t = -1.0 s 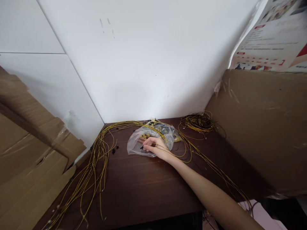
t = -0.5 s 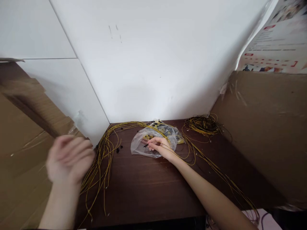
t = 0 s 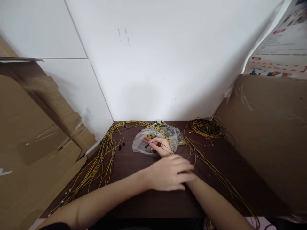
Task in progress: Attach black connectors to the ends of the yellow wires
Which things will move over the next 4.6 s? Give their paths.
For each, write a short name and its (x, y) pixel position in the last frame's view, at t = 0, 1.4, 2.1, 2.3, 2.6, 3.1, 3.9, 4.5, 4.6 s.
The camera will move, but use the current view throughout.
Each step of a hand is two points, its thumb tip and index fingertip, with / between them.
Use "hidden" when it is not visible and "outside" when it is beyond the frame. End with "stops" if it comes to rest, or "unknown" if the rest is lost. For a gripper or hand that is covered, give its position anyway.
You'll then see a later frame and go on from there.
yellow wire with black connector: (186, 157) hidden (184, 162) (183, 161) (183, 162) (183, 160) (173, 127) (178, 125) (178, 125)
left hand: (188, 189)/(195, 174) (154, 144)/(161, 141) (148, 145)/(149, 142) (148, 145)/(150, 143) (147, 144)/(148, 142) (148, 145)/(150, 145) (141, 140)/(141, 141) (132, 133)/(131, 134) (130, 133)/(129, 133)

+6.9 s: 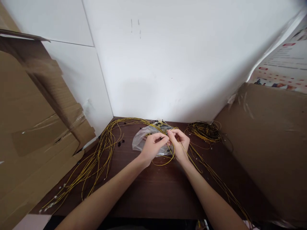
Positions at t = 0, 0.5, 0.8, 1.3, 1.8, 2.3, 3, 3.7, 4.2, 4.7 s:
yellow wire with black connector: (164, 165) (163, 181) (159, 187) (160, 187) (160, 189) (160, 189) (160, 189) (157, 187) (154, 186) (154, 186)
left hand: (170, 139)/(171, 142) (172, 157)/(169, 160) (169, 168)/(166, 172) (167, 165)/(166, 169) (168, 168)/(167, 172) (168, 168)/(168, 172) (169, 168)/(168, 172) (163, 165)/(162, 168) stops
right hand: (169, 133)/(168, 133) (179, 127)/(177, 128) (195, 125)/(193, 125) (200, 128)/(200, 127) (198, 128)/(199, 127) (206, 128)/(207, 128) (213, 129)/(213, 128) (215, 128)/(218, 129) (219, 130)/(220, 131) (216, 132)/(220, 132)

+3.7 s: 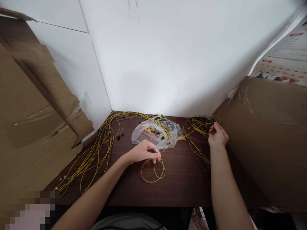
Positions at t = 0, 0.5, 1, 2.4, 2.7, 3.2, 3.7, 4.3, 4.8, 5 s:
yellow wire with black connector: (155, 178) (152, 177) (153, 177) (151, 168) (150, 168) (153, 158) (155, 164) stops
left hand: (161, 157)/(160, 160) (158, 158)/(157, 161) (158, 157)/(158, 160) (157, 143)/(158, 145) (157, 141)/(157, 143) (147, 131)/(148, 134) (152, 136)/(153, 136) (152, 136)/(150, 132) (151, 135)/(150, 132) (151, 134)/(148, 129)
right hand: (213, 122)/(216, 123) (216, 124)/(218, 125) (213, 126)/(218, 126) (157, 140)/(152, 136) (155, 136)/(152, 135) (162, 131)/(162, 139) (154, 136)/(152, 139) (151, 138)/(152, 139) stops

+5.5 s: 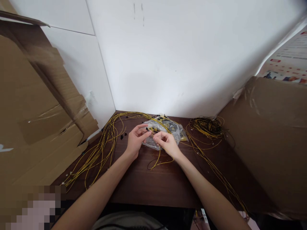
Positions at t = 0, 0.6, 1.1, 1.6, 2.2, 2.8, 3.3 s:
yellow wire with black connector: (157, 164) (158, 163) (157, 165) (157, 164) (157, 165) (160, 181) (158, 184)
left hand: (152, 133)/(149, 126) (155, 134)/(150, 126) (153, 132)/(150, 127) (155, 135)/(152, 130) (153, 133)/(152, 129) (157, 137)/(157, 134) (159, 140)/(159, 138)

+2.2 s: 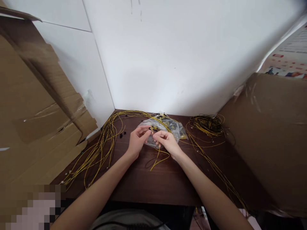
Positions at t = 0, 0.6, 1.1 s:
yellow wire with black connector: (156, 164) (159, 180) (157, 182)
left hand: (152, 132)/(151, 127) (156, 135)/(156, 132) (158, 138)/(158, 136)

